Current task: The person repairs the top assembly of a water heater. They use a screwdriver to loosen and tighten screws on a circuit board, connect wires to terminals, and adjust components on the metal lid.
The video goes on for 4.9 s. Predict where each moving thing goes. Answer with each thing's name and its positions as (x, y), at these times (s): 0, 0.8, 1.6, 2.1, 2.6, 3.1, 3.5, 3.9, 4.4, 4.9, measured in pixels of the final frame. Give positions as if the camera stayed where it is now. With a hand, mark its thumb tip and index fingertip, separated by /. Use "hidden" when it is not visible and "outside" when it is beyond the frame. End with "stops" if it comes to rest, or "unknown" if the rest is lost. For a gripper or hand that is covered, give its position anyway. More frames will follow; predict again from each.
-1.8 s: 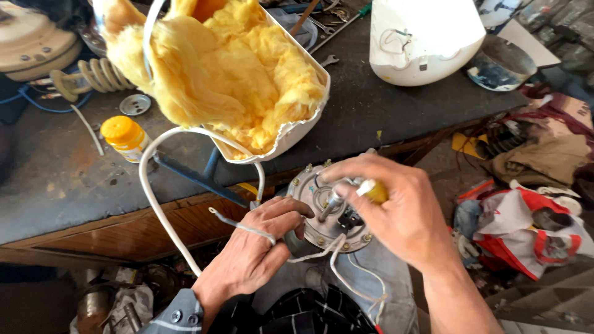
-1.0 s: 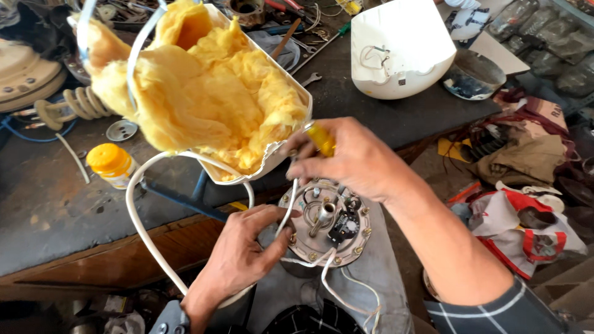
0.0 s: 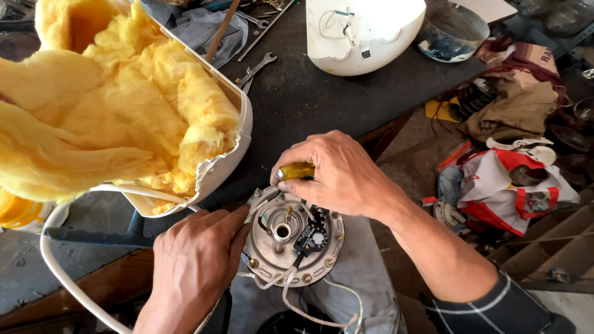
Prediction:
yellow-handled screwdriver: (299, 172) (305, 211) (280, 199) (261, 194) (258, 200) (258, 201) (264, 180) (281, 175) (340, 189) (339, 156)
white power cord with wire leads: (51, 262) (65, 252) (63, 256) (72, 243) (74, 243) (78, 245) (78, 241) (79, 239) (67, 245) (66, 246)
left hand: (245, 227)/(248, 206) (237, 219)/(240, 206) (239, 230)/(243, 209) (234, 236)/(241, 208) (237, 238)/(242, 212) (237, 239)/(241, 217) (241, 239)/(246, 217) (242, 240)/(248, 218) (240, 245)/(248, 224) (243, 244)/(249, 225)
right hand: (288, 188)/(277, 178) (298, 198)/(293, 202) (283, 200)/(258, 199) (278, 204)/(266, 203) (274, 222)/(266, 215) (277, 221)/(261, 217) (271, 199)/(254, 189) (282, 200)/(281, 188) (325, 202)/(325, 189) (320, 162)/(329, 173)

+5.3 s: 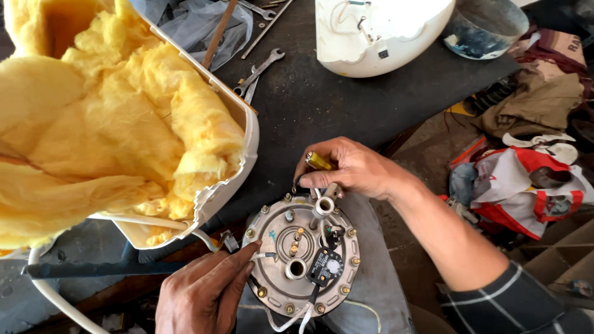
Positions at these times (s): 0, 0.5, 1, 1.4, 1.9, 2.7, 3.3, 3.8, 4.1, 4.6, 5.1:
yellow-handled screwdriver: (320, 162) (277, 188) (273, 194) (281, 190) (282, 195) (347, 197) (344, 194) (360, 304) (352, 300) (364, 263) (360, 257)
white power cord with wire leads: (45, 289) (45, 288) (42, 291) (45, 290) (44, 290) (56, 284) (49, 295) (44, 295) (40, 297) (49, 291) (43, 295)
left hand: (245, 268)/(252, 244) (261, 268)/(266, 258) (270, 272)/(281, 237) (272, 270)/(279, 254) (273, 274)/(272, 271) (275, 274)/(279, 256) (273, 272)/(287, 232) (272, 278)/(267, 273) (271, 276)/(268, 269) (272, 277)/(263, 276) (276, 275)/(273, 274)
right hand: (302, 184)/(303, 184) (287, 214)/(280, 199) (290, 217)/(280, 203) (295, 217)/(287, 207) (296, 221)/(286, 208) (321, 224)/(311, 204) (333, 219)/(325, 198) (340, 291)/(315, 273) (320, 289)/(314, 264) (350, 254)/(329, 241) (341, 245)/(335, 232)

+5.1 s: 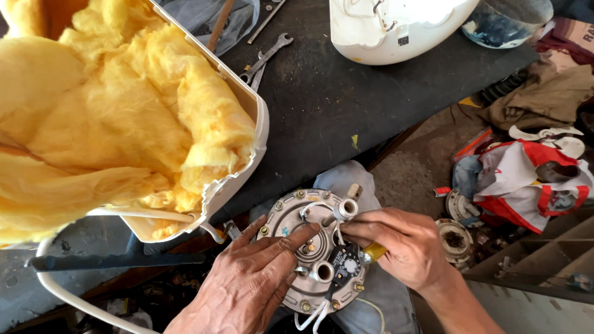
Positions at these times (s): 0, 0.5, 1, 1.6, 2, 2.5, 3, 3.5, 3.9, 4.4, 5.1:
yellow-handled screwdriver: (373, 251) (393, 279) (371, 292) (371, 292) (381, 204) (355, 184) (352, 184) (354, 184) (378, 126) (323, 88) (322, 96)
white power cord with wire leads: (51, 283) (62, 272) (53, 278) (54, 280) (49, 284) (53, 282) (52, 283) (58, 283) (50, 289) (44, 302) (53, 300)
left hand: (288, 268)/(285, 267) (283, 269)/(282, 266) (282, 267)/(278, 265) (287, 271)/(280, 267) (288, 272)/(281, 266) (291, 270)/(285, 262) (293, 269)/(286, 265) (290, 269)/(284, 263) (291, 270)/(283, 266) (285, 263)/(280, 269) (260, 264)/(267, 281)
right hand: (353, 238)/(348, 225) (360, 253)/(353, 231) (336, 277)/(342, 245) (337, 277)/(346, 245) (355, 205)/(353, 201) (335, 210)/(319, 194) (339, 211)/(327, 198) (337, 207)/(325, 194) (376, 147)/(365, 102) (334, 98)/(320, 76) (397, 200)/(391, 188)

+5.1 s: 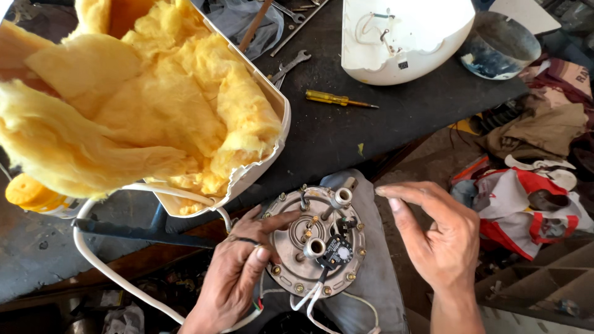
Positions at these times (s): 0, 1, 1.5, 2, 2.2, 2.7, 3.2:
white power cord with wire leads: (89, 255) (77, 271) (71, 272) (54, 267) (60, 266) (60, 267) (54, 280)
thin white wire with red sleeve: (371, 309) (371, 309) (372, 314) (408, 299) (401, 299) (380, 295) (318, 309)
left hand: (268, 245)/(271, 264) (176, 299)/(216, 310) (205, 307)/(247, 320) (218, 308)/(248, 314) (233, 312)/(257, 314) (252, 315)/(262, 313) (237, 329)/(245, 298)
right hand: (393, 198)/(388, 187) (388, 261)/(383, 247) (363, 309)/(364, 287) (416, 312)/(410, 294) (412, 314)/(406, 295) (394, 310)/(389, 290) (340, 323)/(333, 310)

